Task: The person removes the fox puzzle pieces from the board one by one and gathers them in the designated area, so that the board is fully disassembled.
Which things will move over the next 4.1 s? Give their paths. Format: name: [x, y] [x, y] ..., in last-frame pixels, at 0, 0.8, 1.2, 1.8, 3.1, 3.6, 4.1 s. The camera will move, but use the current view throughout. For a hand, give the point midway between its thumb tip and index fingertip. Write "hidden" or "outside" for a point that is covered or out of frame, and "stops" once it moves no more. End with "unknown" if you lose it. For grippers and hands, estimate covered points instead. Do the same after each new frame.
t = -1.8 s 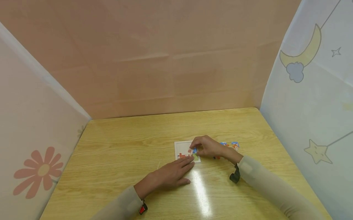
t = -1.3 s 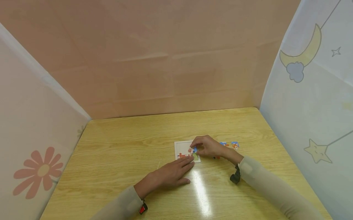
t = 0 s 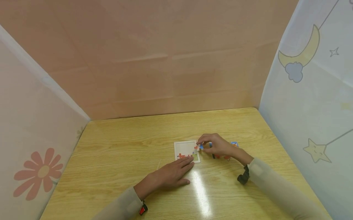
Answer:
blue, cream and orange puzzle piece: [200, 147] [209, 149] [215, 150] [223, 151] [238, 154] stops
right hand: [203, 149] [212, 150] [218, 152] [227, 154] [242, 156] stops

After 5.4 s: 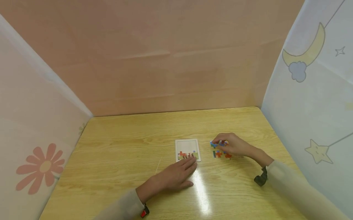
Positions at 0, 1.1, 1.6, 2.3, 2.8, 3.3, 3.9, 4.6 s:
right hand: [219, 147] [190, 146] [185, 150] [184, 152] [183, 152] [183, 153] [183, 155] [186, 150]

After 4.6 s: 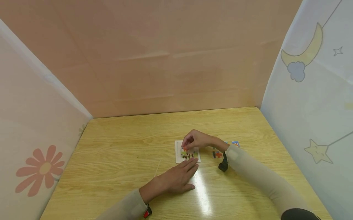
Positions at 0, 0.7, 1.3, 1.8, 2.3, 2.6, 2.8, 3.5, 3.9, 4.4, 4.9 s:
orange and green corner puzzle piece: [185, 152] [198, 152] [209, 156] [215, 161] [220, 164] stops
right hand: [186, 151] [200, 150] [211, 155] [219, 160] [222, 164] [222, 164] [222, 164] [220, 163] [216, 157] [205, 151] [197, 150]

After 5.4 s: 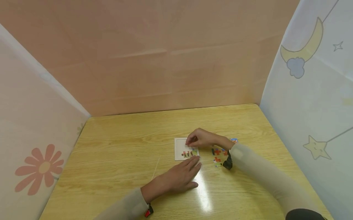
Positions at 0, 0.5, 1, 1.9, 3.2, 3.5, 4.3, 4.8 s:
puzzle piece with dark fox legs: [187, 154] [187, 154] [187, 154] [187, 154] [187, 153] [187, 151] [197, 148] [207, 149]
right hand: [191, 148] [188, 150] [187, 152] [186, 152] [186, 152] [187, 150] [197, 145] [207, 147]

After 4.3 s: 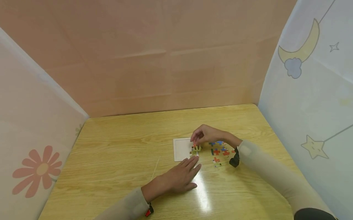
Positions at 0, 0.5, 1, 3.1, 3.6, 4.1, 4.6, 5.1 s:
puzzle piece with dark fox legs: [196, 148] [206, 149] [216, 153] [228, 162] stops
right hand: [196, 145] [207, 147] [217, 152] [228, 159] [220, 155] [209, 151] [201, 149] [198, 150]

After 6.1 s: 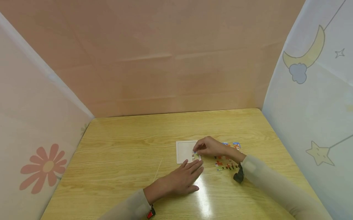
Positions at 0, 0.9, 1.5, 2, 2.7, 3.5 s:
green corner puzzle piece with blue tab: [196, 156] [196, 157] [196, 157] [200, 155] [214, 153] [230, 157]
right hand: [198, 154] [198, 154] [198, 155] [202, 152] [217, 150] [233, 154]

